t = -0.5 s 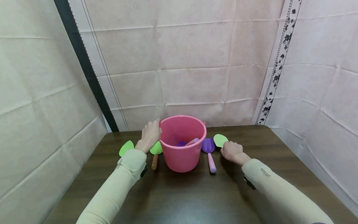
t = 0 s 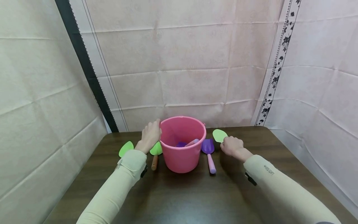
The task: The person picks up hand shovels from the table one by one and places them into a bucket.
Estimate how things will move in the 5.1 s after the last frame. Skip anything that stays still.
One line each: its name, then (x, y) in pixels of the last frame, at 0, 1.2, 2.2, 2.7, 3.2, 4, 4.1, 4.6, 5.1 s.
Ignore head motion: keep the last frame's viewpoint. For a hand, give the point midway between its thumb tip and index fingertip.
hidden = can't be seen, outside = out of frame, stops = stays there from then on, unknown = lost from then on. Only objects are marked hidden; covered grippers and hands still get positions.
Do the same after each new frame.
pale green hand shovel: (220, 136) (219, 129) (216, 122) (215, 118) (214, 115) (200, 114) (198, 115) (187, 123) (180, 130)
right hand: (224, 146) (224, 138) (221, 131) (220, 127) (219, 123) (206, 122) (204, 122) (195, 127) (187, 133)

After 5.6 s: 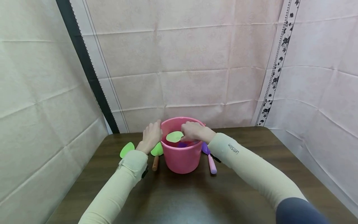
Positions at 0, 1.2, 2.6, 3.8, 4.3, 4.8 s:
pale green hand shovel: (176, 137) (178, 145) stops
right hand: (183, 138) (181, 145) (179, 146) (215, 129) (212, 148) (209, 159)

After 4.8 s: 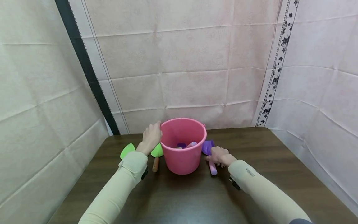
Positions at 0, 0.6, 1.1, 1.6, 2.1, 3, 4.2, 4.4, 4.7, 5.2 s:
purple shovel with pink handle: (209, 153) (209, 153) (214, 146) (217, 137) (217, 127) (211, 118) (196, 122) (193, 124) (191, 129) (188, 133)
right hand: (209, 160) (211, 160) (216, 153) (218, 144) (218, 134) (212, 123) (201, 126) (199, 128) (196, 132) (192, 135)

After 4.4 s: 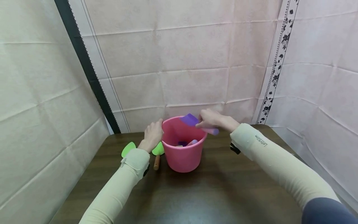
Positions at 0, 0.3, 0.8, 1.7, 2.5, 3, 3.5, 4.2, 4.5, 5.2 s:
purple shovel with pink handle: (195, 123) (192, 127) (189, 132) (186, 138) (184, 142) stops
left hand: (160, 127) (160, 127) (160, 128) (160, 128) (160, 128) (160, 128) (161, 125) (149, 141) (156, 157) (158, 160)
right hand: (200, 127) (197, 131) (193, 134) (189, 136) (188, 140) (186, 129) (198, 122) stops

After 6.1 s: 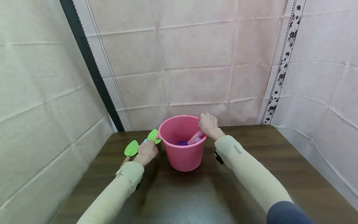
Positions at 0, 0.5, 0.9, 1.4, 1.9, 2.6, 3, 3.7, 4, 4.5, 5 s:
green shovel with wooden handle: (153, 139) (150, 132) (148, 128) (148, 122) (152, 118) (165, 119) (170, 122) (177, 129) (177, 131) (178, 133) (180, 137)
left hand: (152, 150) (149, 143) (146, 139) (145, 134) (148, 130) (158, 131) (162, 132) (169, 137) (171, 136) (172, 138) (173, 138)

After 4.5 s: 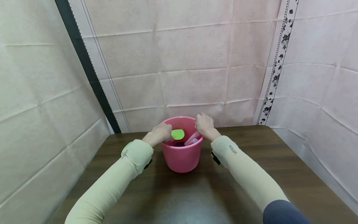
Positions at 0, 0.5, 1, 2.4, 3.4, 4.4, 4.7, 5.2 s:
light blue hand shovel: (143, 152) (143, 152) (143, 152) (143, 152) (143, 147) (143, 148) (144, 144) (143, 136)
left hand: (169, 139) (171, 139) (171, 140) (148, 121) (143, 158) (142, 161) (143, 157) (141, 149)

